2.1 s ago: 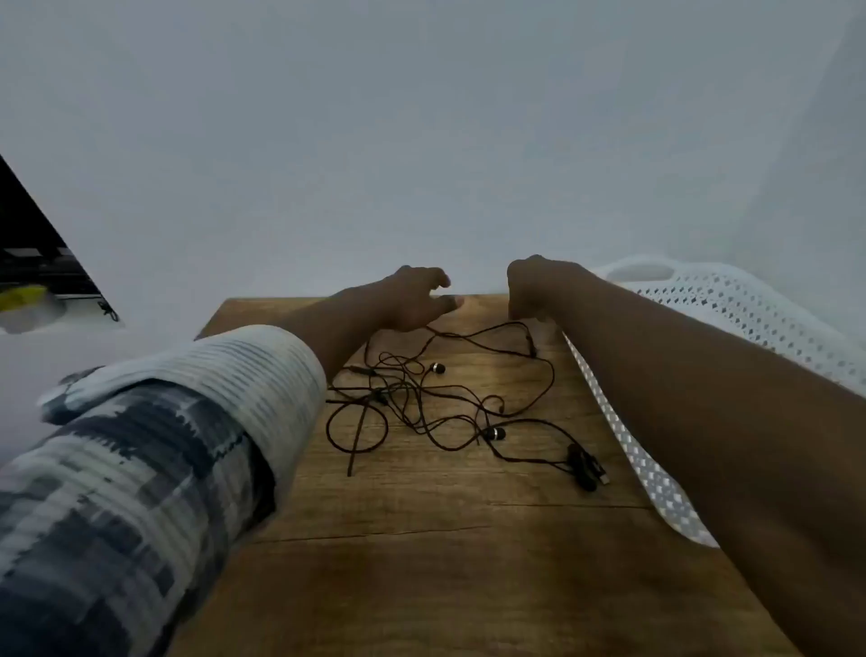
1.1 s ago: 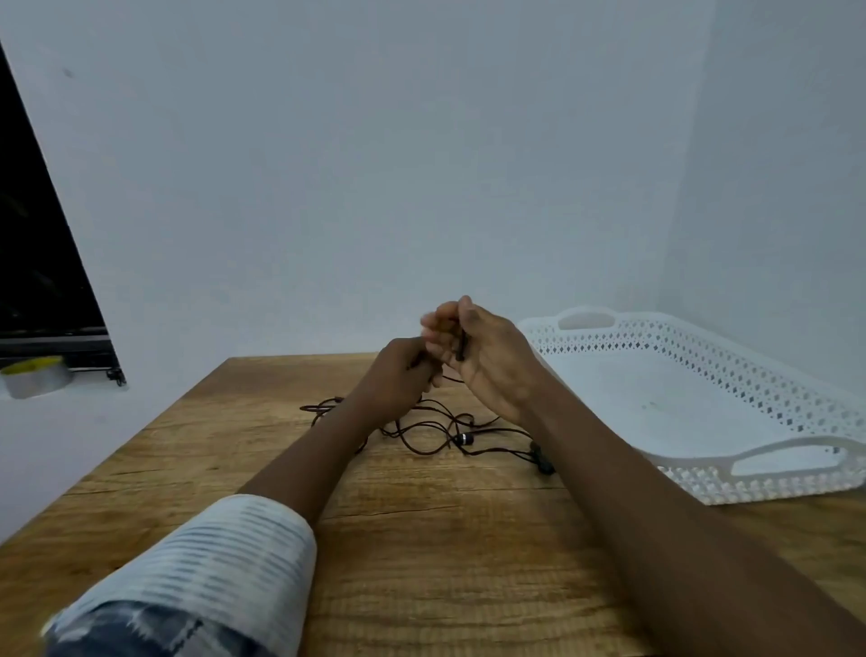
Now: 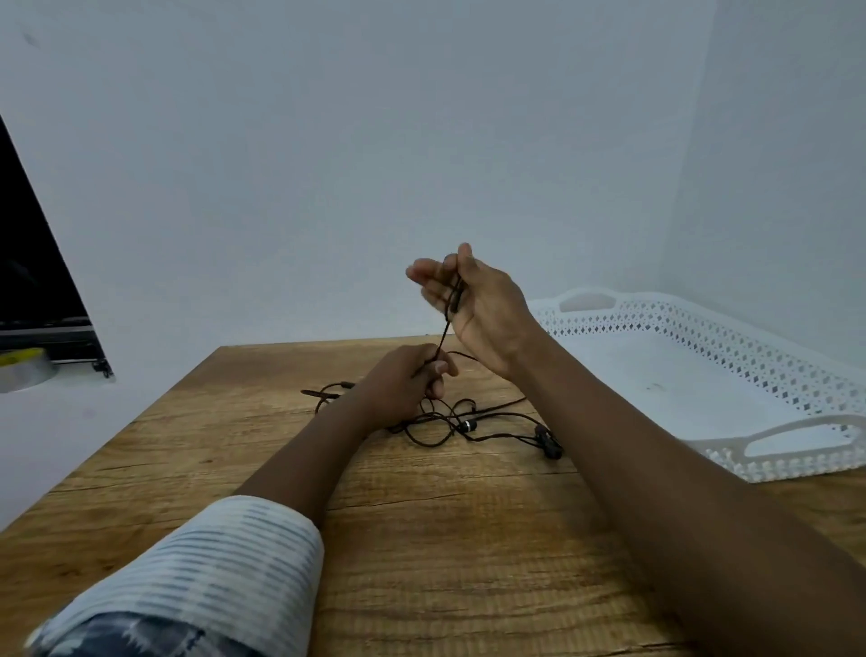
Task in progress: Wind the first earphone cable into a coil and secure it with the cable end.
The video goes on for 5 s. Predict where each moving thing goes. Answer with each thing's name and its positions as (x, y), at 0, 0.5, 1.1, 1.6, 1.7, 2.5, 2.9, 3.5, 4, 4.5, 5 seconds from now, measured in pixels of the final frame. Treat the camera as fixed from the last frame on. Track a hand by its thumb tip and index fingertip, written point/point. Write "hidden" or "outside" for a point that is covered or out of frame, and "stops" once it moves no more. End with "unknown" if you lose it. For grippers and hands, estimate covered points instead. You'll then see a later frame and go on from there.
black earphones with silver earbuds: (444, 345) (439, 345) (415, 333) (448, 314) (448, 324) (450, 320) (451, 331) (418, 334) (435, 317) (476, 315) (439, 350)
left hand: (440, 357)/(452, 373) (425, 347)/(428, 365) (408, 360)/(416, 368) (438, 347)/(443, 375) (437, 352)/(438, 373) (430, 372)/(440, 380) (430, 354)/(432, 379) (416, 361)/(424, 377) (429, 337)/(437, 317) (464, 364)/(472, 383) (432, 342)/(429, 371)
right hand: (456, 253)/(435, 277) (430, 332)/(440, 358) (425, 282)/(431, 315) (441, 309)/(433, 330) (437, 325)/(442, 347) (463, 258)/(444, 277) (433, 338)/(444, 355) (429, 286)/(427, 311) (456, 273)/(444, 296) (483, 262)/(453, 286) (437, 331)/(445, 371)

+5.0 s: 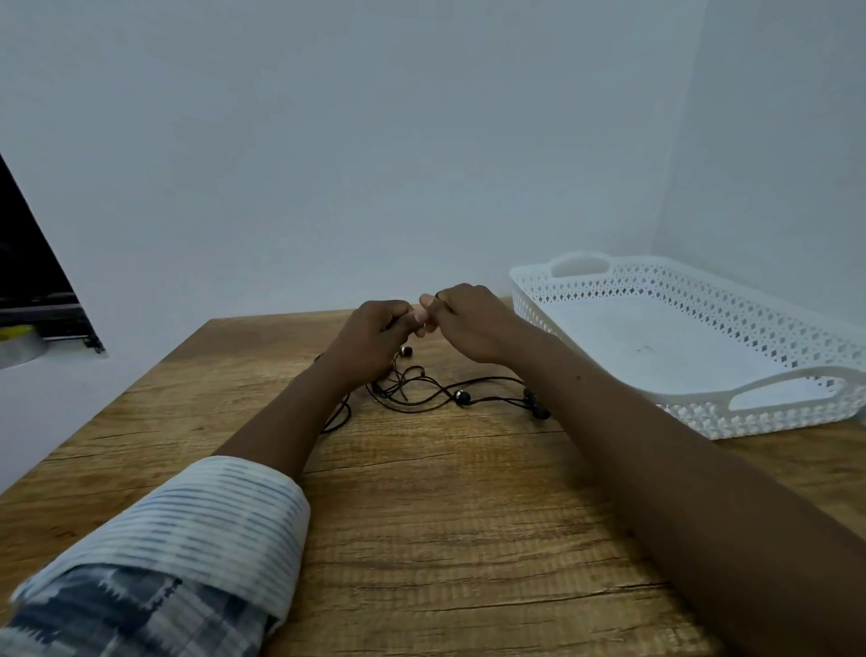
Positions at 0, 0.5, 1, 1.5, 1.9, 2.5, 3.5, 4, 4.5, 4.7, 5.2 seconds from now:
black earphones with silver earbuds: (426, 314) (430, 280) (455, 286) (433, 324) (419, 297) (454, 280) (438, 303) (437, 309) (439, 311) (439, 310) (450, 304)
left hand: (420, 307)/(418, 336) (433, 309)/(433, 341) (445, 326)/(437, 349) (404, 300)/(415, 313) (412, 299)/(416, 318) (445, 320)/(451, 350) (448, 315)/(449, 292) (438, 295)/(446, 307) (431, 306)/(436, 322) (428, 297)/(424, 329) (475, 330)/(429, 240)
right hand: (424, 296)/(433, 336) (455, 224)/(451, 250) (432, 291)/(445, 316) (421, 277)/(438, 319) (428, 232)/(438, 271) (456, 224)/(438, 246) (423, 261)/(414, 296) (414, 288)/(420, 304) (439, 281)/(453, 316) (445, 283)/(441, 308) (444, 277)/(453, 305)

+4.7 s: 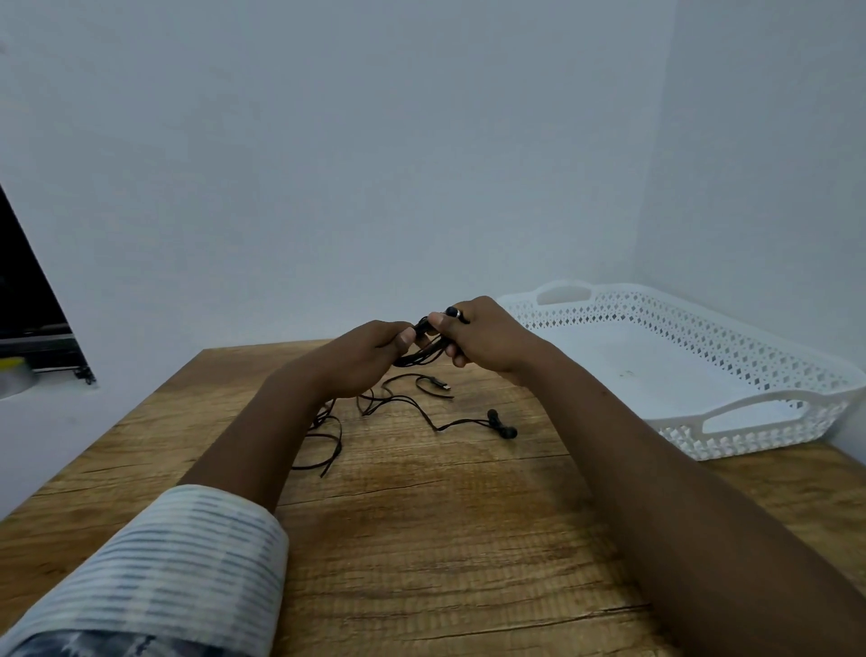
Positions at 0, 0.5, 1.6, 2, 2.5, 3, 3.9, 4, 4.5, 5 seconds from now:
black earphones with silver earbuds: (428, 340) (438, 334) (422, 304) (413, 284) (394, 287) (402, 329) (411, 339) (411, 339) (377, 310) (361, 311)
left hand: (416, 328)/(413, 358) (463, 359)/(417, 274) (422, 316)/(429, 315) (410, 284)/(427, 279) (404, 282)/(417, 265) (404, 326)/(416, 342) (414, 327)/(428, 361) (414, 327)/(422, 366) (370, 308)/(375, 342) (356, 312)/(363, 345)
right hand: (433, 314)/(430, 338) (432, 309)/(441, 335) (441, 274)/(431, 296) (437, 281)/(416, 288) (403, 295)/(375, 291) (420, 315)/(398, 283) (429, 320)/(424, 334) (428, 317)/(422, 331) (429, 287)/(422, 304) (441, 384)/(444, 384)

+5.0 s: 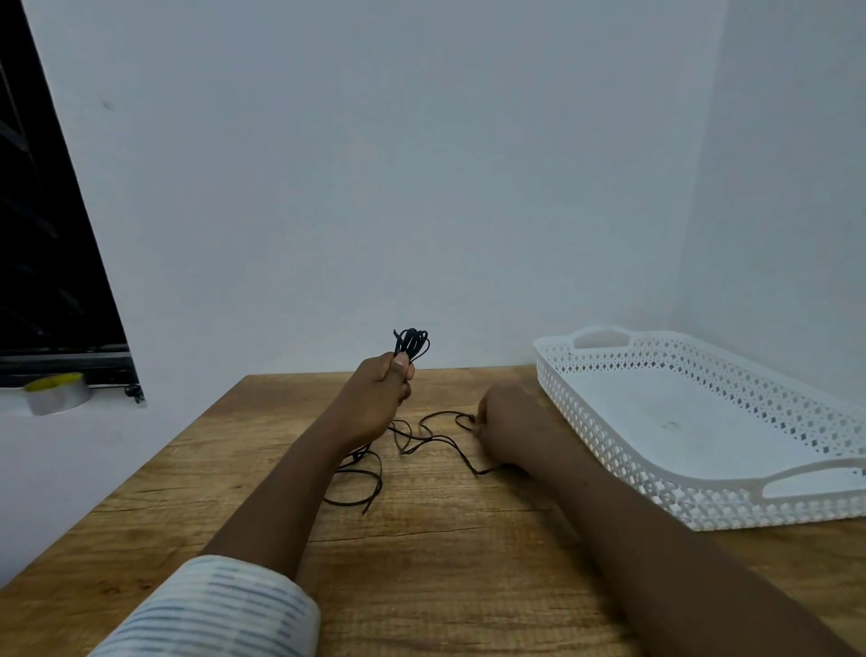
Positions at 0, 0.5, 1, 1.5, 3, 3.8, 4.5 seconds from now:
black earphones with silver earbuds: (409, 350) (422, 355) (424, 362) (463, 367) (438, 347) (443, 356) (439, 357)
black cable tie: (463, 423) (465, 357) (459, 333) (450, 336) (442, 352) (458, 341) (444, 354)
left hand: (403, 350)/(409, 383) (418, 356)/(432, 383) (423, 361)/(440, 381) (463, 369)/(464, 401) (429, 350)/(426, 367) (435, 348)/(433, 367) (435, 347)/(432, 367)
right hand: (479, 425)/(482, 425) (474, 364)/(471, 368) (464, 353)/(461, 358) (474, 384)/(459, 389) (442, 351)/(440, 346) (450, 340)/(445, 338) (450, 346)/(442, 349)

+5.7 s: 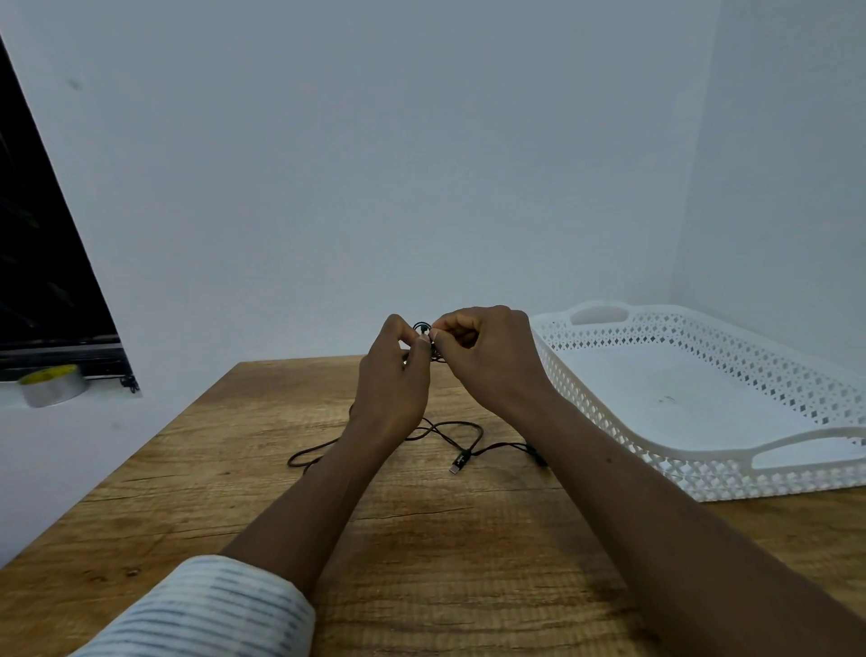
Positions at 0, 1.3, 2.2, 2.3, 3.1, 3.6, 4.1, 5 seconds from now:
black earphones with silver earbuds: (424, 340) (430, 341) (425, 335) (425, 336) (435, 343) (440, 348) (449, 356) (472, 381)
black cable tie: (426, 339) (432, 335) (429, 332) (428, 332) (434, 336) (441, 333) (439, 342) (458, 348)
left hand: (420, 334)/(419, 349) (425, 333)/(428, 346) (419, 329)/(425, 346) (418, 329)/(424, 346) (429, 334)/(441, 342) (440, 337)/(445, 352) (433, 344)/(434, 370) (459, 355)/(446, 391)
right hand: (439, 330)/(428, 342) (442, 327)/(437, 347) (436, 328)/(434, 342) (436, 330)/(437, 344) (441, 332)/(440, 351) (445, 336)/(441, 324) (446, 338)/(435, 337) (453, 318)/(451, 331)

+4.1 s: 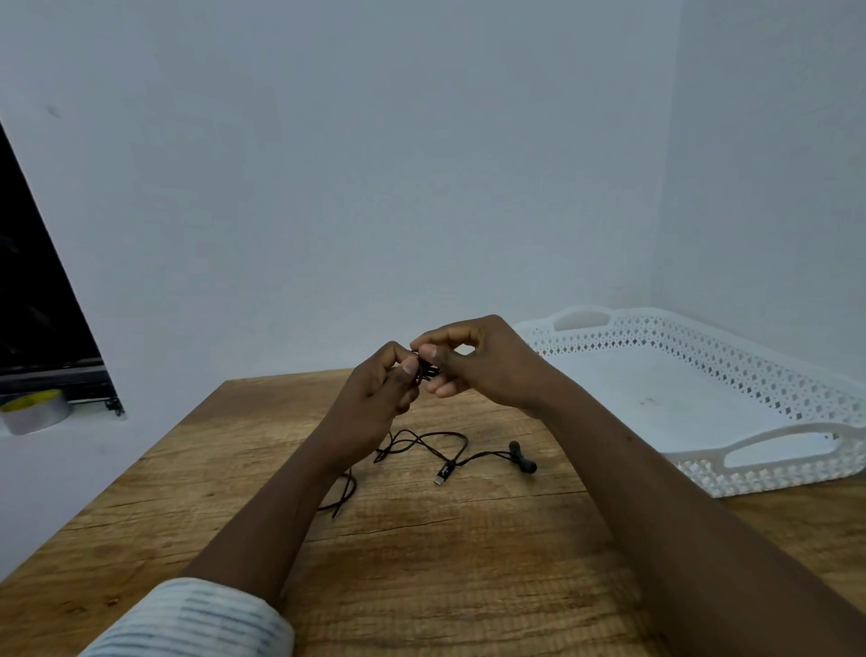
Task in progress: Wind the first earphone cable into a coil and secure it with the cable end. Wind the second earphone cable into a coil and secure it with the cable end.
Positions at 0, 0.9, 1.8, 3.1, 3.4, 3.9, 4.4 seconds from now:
black earphones with silver earbuds: (422, 370) (445, 394) (402, 371) (482, 388) (472, 399) (448, 425) (448, 425)
all-black earphones: (414, 443) (414, 443) (414, 443) (365, 439) (362, 442) (340, 446) (350, 432)
black cable tie: (417, 355) (436, 361) (379, 359) hidden hidden (491, 394) (491, 394)
black cable tie: (344, 494) (344, 494) (344, 494) (344, 494) (344, 494) (346, 458) (409, 478)
left hand: (413, 356)/(415, 382) (438, 367)/(427, 402) (395, 346)/(414, 360) (351, 374)/(356, 395) (315, 393)/(313, 411) (321, 470)/(316, 466) (304, 430)/(303, 444)
right hand: (425, 350)/(415, 350) (432, 330)/(430, 343) (427, 324)/(413, 366) (497, 406)/(499, 401) (426, 396)/(429, 398) (350, 477)/(356, 484) (389, 467)/(414, 469)

